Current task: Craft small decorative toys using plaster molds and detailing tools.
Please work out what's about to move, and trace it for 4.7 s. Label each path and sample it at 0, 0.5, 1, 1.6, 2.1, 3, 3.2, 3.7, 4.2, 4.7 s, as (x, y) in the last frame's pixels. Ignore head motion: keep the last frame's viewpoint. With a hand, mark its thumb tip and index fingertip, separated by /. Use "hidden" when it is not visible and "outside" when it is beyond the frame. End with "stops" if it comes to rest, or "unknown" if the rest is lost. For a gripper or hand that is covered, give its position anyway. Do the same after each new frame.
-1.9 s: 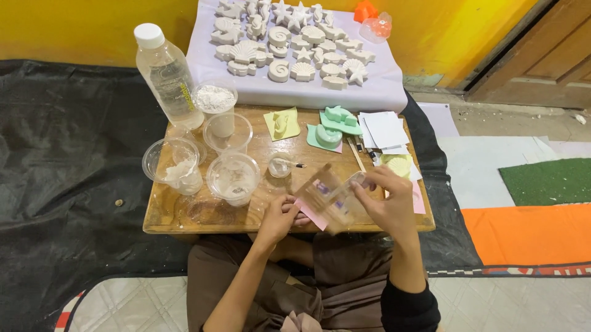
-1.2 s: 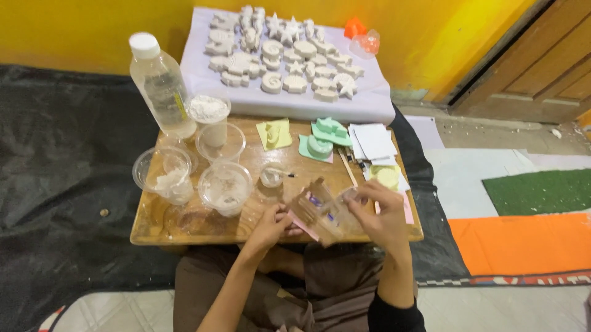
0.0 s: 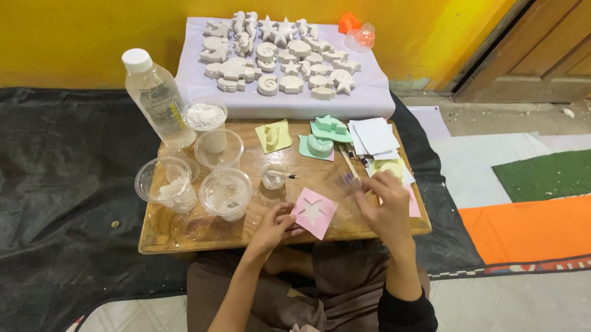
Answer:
popsicle-stick fan with blue bow: (344, 181) (323, 204) (324, 204) (338, 182) (336, 185) (334, 189) (315, 212) (355, 162) (352, 132) (348, 135)
left hand: (294, 217)/(294, 205) (294, 214)/(287, 200) (297, 219)/(287, 199) (297, 218)/(286, 196) (297, 222)/(284, 196) (297, 223)/(283, 196) (295, 222)/(282, 196) (291, 219)/(281, 195) (290, 216)/(282, 199) (299, 232)/(297, 221)
right hand: (357, 187)/(356, 190) (345, 194)/(352, 199) (344, 196)/(348, 200) (351, 192)/(352, 197) (356, 188)/(355, 192) (351, 196)/(353, 200) (337, 204)/(341, 209) (370, 175)/(365, 171) (335, 142)/(334, 135) (423, 185)/(422, 181)

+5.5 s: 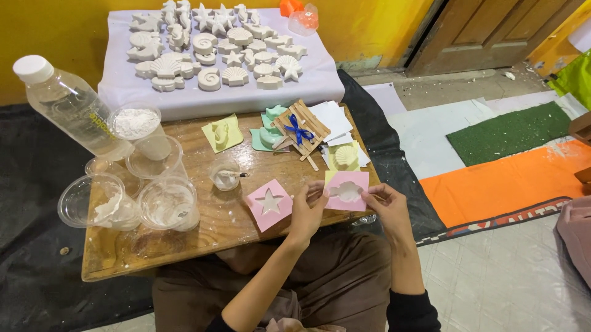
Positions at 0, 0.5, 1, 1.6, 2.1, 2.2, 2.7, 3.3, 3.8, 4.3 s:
pink fish mold with yellow corner: (346, 191) (339, 198) (330, 200) (337, 202) (339, 199) (340, 198) (336, 192) (332, 192) (336, 194) hidden
white paper square: hidden hidden hidden hidden hidden hidden hidden (336, 130) (357, 153) (340, 203)
left hand: (327, 191)/(324, 182) (320, 194)/(317, 190) (312, 195)/(314, 193) (317, 198)/(321, 197) (329, 205)/(326, 194) (327, 206)/(321, 196) (329, 208)/(312, 191) (325, 209)/(310, 190) (320, 199)/(307, 189) (325, 211)/(333, 195)
right hand: (361, 195)/(367, 192) (361, 201)/(365, 202) (352, 197)/(352, 189) (361, 200)/(356, 194) (356, 197)/(354, 192) (358, 197)/(357, 192) (351, 183)/(353, 180) (341, 126)/(346, 125) (370, 162)/(367, 163) (358, 215)/(350, 209)

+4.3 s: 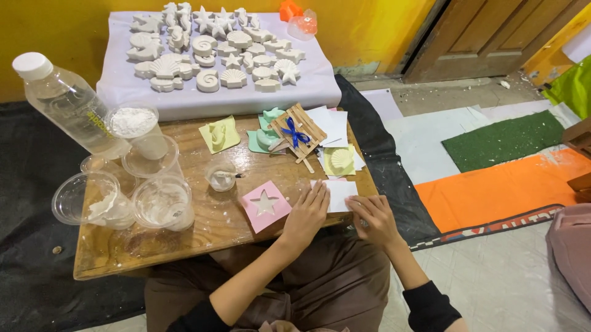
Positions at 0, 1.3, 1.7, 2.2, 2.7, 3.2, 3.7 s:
pink starfish mold: (265, 206) (265, 206) (265, 206) (272, 216) (269, 214) (270, 219) (270, 219)
white paper square: (336, 196) (352, 203) (359, 206) stops
left hand: (322, 205)/(329, 191) (314, 238)/(314, 235) (243, 221)/(235, 211) (250, 221)/(250, 211) (255, 223)/(253, 214) (240, 215)/(243, 210) (238, 216)/(242, 214)
right hand: (354, 209)/(346, 203) (348, 209)/(347, 188) (300, 210)/(304, 201) (291, 206)/(293, 190) (292, 196)/(294, 176) (309, 169)/(320, 164) (304, 161)/(309, 147)

